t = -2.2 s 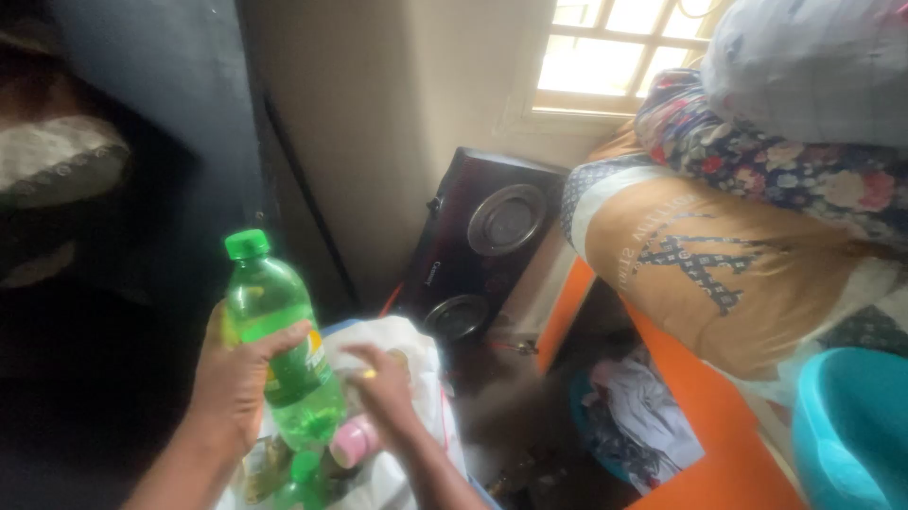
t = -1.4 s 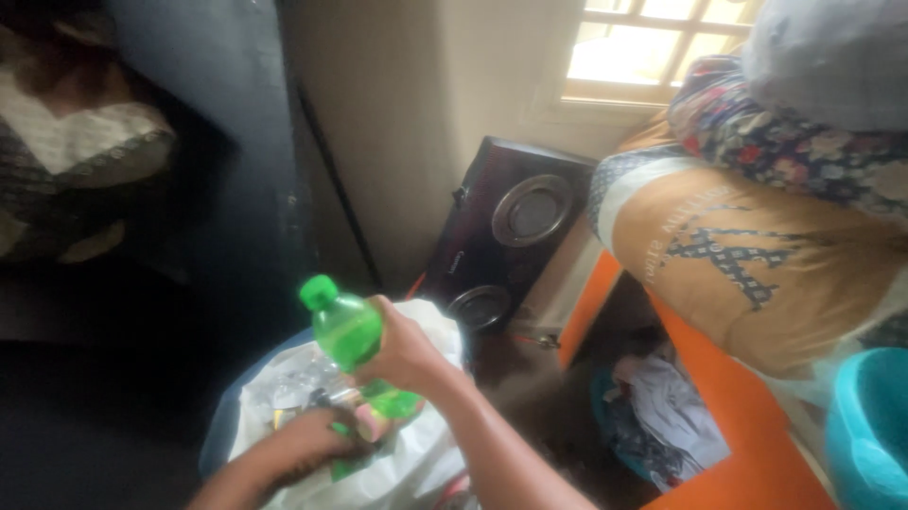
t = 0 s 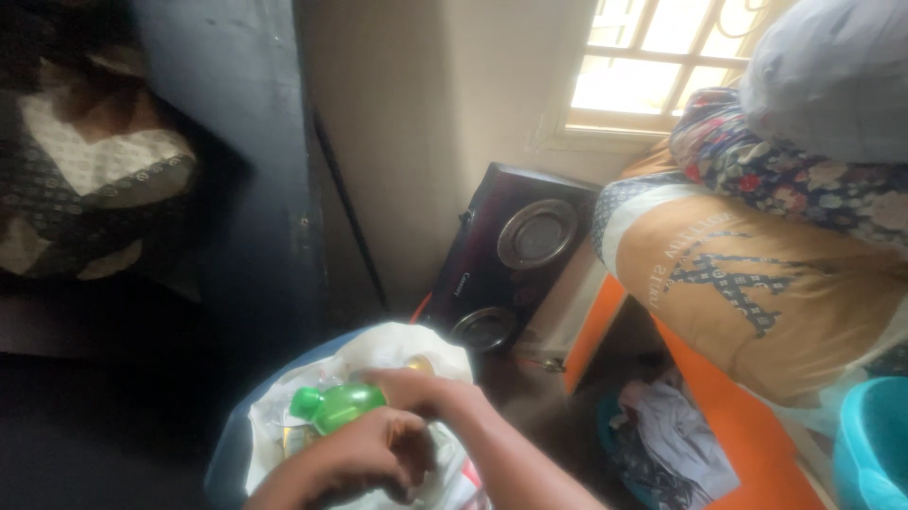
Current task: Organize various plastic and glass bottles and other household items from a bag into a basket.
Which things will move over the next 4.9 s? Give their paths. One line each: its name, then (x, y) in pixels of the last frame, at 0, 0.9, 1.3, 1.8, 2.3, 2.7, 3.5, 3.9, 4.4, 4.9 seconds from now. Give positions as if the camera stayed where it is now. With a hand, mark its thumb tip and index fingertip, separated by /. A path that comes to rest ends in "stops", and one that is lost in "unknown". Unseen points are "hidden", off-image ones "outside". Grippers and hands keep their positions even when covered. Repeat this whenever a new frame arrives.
green plastic bottle with green cap: (349, 408) (371, 447) (371, 447) (371, 447) (371, 447) (371, 447) (371, 447) hidden hidden hidden
left hand: (409, 492)/(429, 461) (314, 471)/(326, 470) (309, 467)/(321, 443) (300, 485)/(309, 469) (250, 476)/(251, 456) (160, 507)/(153, 492) outside unknown
right hand: (368, 416)/(353, 385) (393, 418)/(393, 405) (396, 416)/(393, 411) (404, 393)/(387, 401) (294, 427)/(271, 428) (145, 493)/(123, 475) unknown

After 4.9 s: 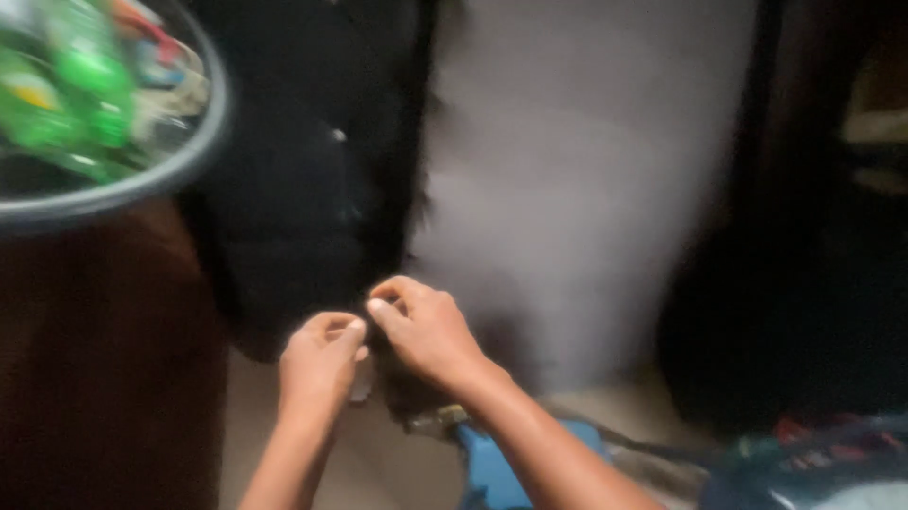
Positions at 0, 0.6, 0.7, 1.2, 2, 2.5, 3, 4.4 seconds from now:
clear bottle with gold label: hidden hidden hidden hidden (462, 403) (466, 386) (451, 385) (452, 129)
left hand: (359, 322)/(357, 322) (398, 340)/(399, 339) (405, 342)/(404, 344) (443, 346)/(445, 345) (420, 386)/(417, 380) (426, 390)/(423, 384) (448, 390)/(443, 383) (478, 108)/(424, 68)
right hand: (374, 305)/(379, 298) (448, 321)/(448, 319) (459, 327)/(459, 325) (483, 345)/(488, 346) (453, 389)/(466, 399) (464, 368)/(477, 375) (458, 367)/(467, 376) (476, 128)/(487, 105)

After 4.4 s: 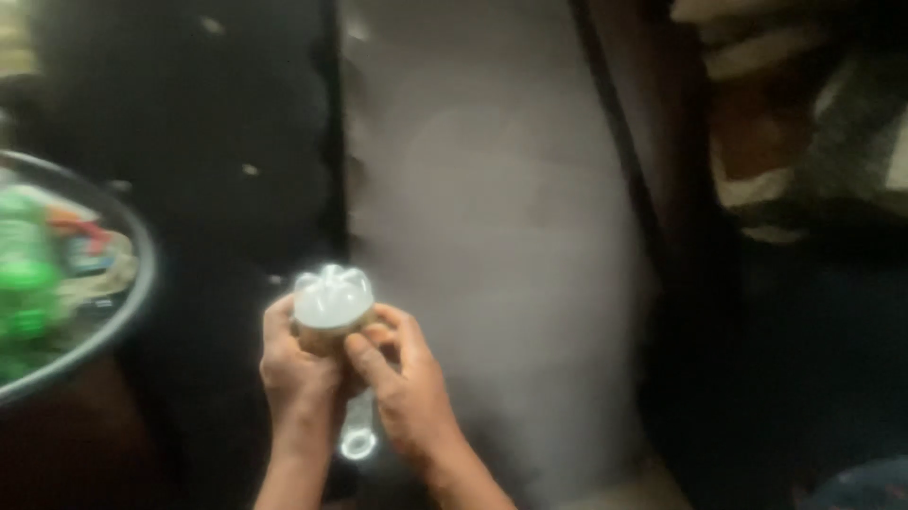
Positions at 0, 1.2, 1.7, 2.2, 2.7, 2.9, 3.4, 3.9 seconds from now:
clear bottle with gold label: (339, 344) hidden hidden outside outside outside outside outside

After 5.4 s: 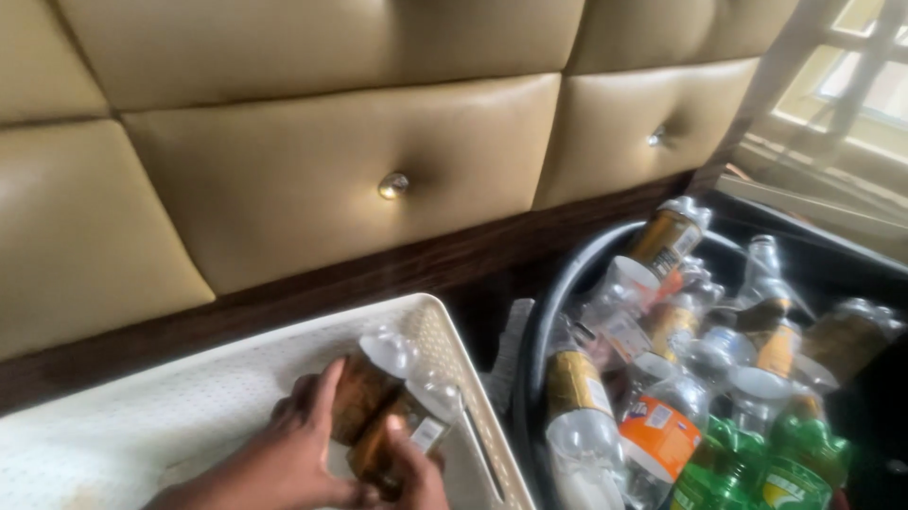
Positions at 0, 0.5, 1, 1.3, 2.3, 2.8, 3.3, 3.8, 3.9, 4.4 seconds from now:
clear bottle with gold label: (363, 394) (346, 396) (328, 411) hidden hidden hidden hidden hidden hidden hidden
clear bottle with gold label: (402, 439) (364, 452) (314, 471) (321, 482) hidden hidden hidden hidden hidden hidden
clear bottle with gold label: (576, 392) (576, 392) (576, 392) (576, 392) (576, 392) (576, 392) outside (743, 505) (743, 499) (723, 493)
Fanta bottle with orange label: (661, 429) (661, 429) (661, 429) (661, 429) (661, 429) (661, 429) (692, 445) (725, 461) (725, 463) (739, 452)
left hand: (368, 495)/(328, 354) (320, 486)/(336, 370) (283, 478)/(318, 402) (327, 427)/(351, 367) (572, 387)/(573, 346) (607, 444)/(618, 385) outside/(703, 412) outside/(683, 389) outside/(681, 385) outside/(665, 385)
right hand: (381, 445)/(392, 414) (343, 441)/(332, 445) (266, 471)/(254, 468) (343, 406)/(334, 403) (596, 436)/(607, 386) outside/(729, 464) (749, 507)/(739, 449) outside/(835, 500) outside/(836, 496) outside/(866, 504)

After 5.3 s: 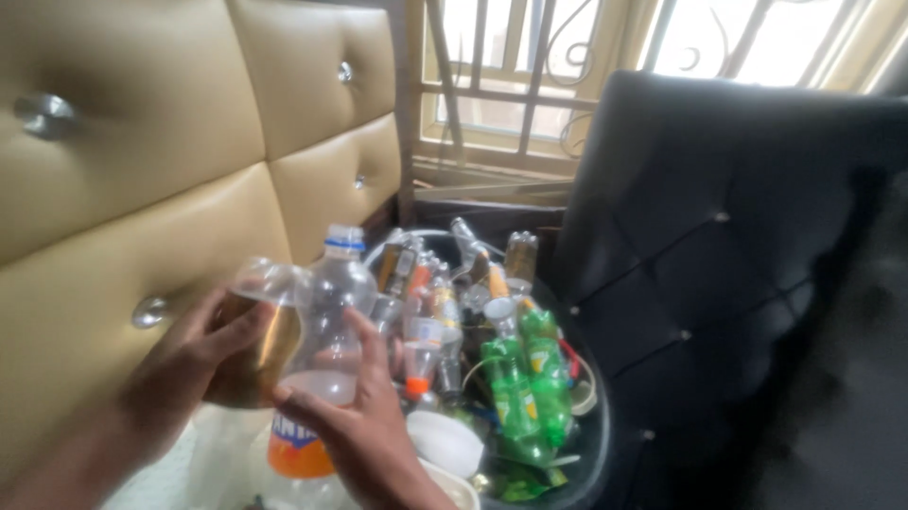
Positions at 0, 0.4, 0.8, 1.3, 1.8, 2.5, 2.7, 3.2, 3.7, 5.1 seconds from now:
clear bottle with gold label: (255, 344) (220, 411) (219, 496) outside outside stops
Fanta bottle with orange label: (321, 380) (283, 440) (285, 493) (284, 506) outside hidden hidden hidden hidden hidden
green Teem soda bottle: hidden hidden hidden hidden hidden hidden hidden (464, 373) (472, 346) (435, 259)
green Teem soda bottle: (546, 371) (546, 371) (546, 371) (546, 371) (546, 371) (546, 371) (546, 371) (546, 371) (546, 371) (466, 292)
left hand: (258, 307)/(272, 293) (242, 378)/(237, 352) (263, 464)/(244, 444) (252, 481)/(232, 460) (269, 465)/(264, 451) (402, 318)/(390, 309) (419, 320)/(408, 314) (445, 333)/(430, 327) (466, 352)/(446, 331) (443, 254)/(458, 260)
right hand: (283, 399)/(353, 310) (282, 410)/(300, 383) (262, 495)/(286, 477) outside (275, 486)/(279, 482) (475, 316)/(476, 297) (500, 318)/(499, 308) (472, 355)/(493, 318) (476, 319)/(502, 281) (473, 268)/(462, 258)

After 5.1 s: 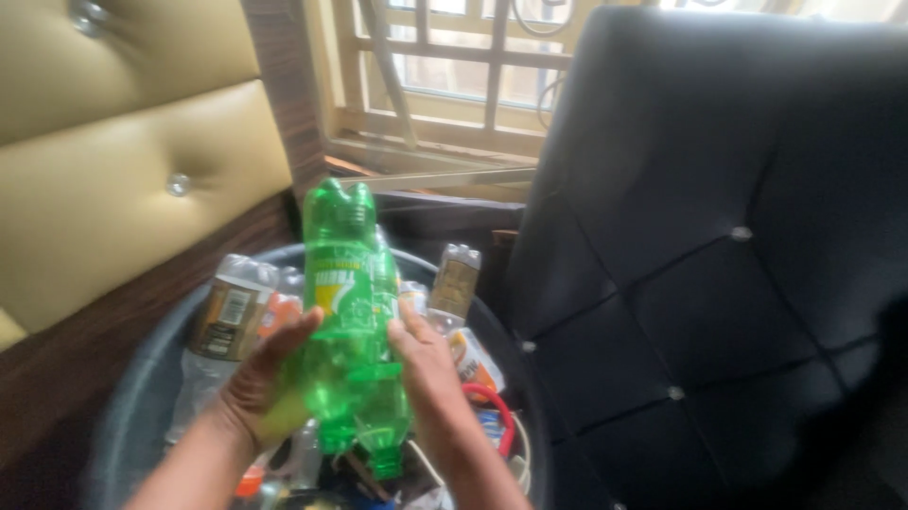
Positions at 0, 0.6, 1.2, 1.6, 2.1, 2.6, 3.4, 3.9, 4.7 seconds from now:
green Teem soda bottle: (340, 300) (215, 294) (162, 299) (162, 326) (163, 352) outside hidden outside outside
green Teem soda bottle: (382, 361) (162, 247) (94, 246) (93, 263) (75, 337) outside stops
clear bottle with orange cap: (258, 441) (258, 441) (208, 368) (233, 316) (204, 392) outside hidden hidden hidden
left hand: (312, 314)/(362, 312) (211, 291)/(237, 290) (163, 300)/(190, 289) (167, 324)/(197, 316) (173, 345)/(198, 340) outside/(20, 292) unknown
right hand: (390, 324)/(387, 298) (276, 385)/(300, 348) (207, 369)/(305, 309) (230, 322)/(320, 274) (221, 374)/(283, 309) (65, 324)/(184, 231) unknown

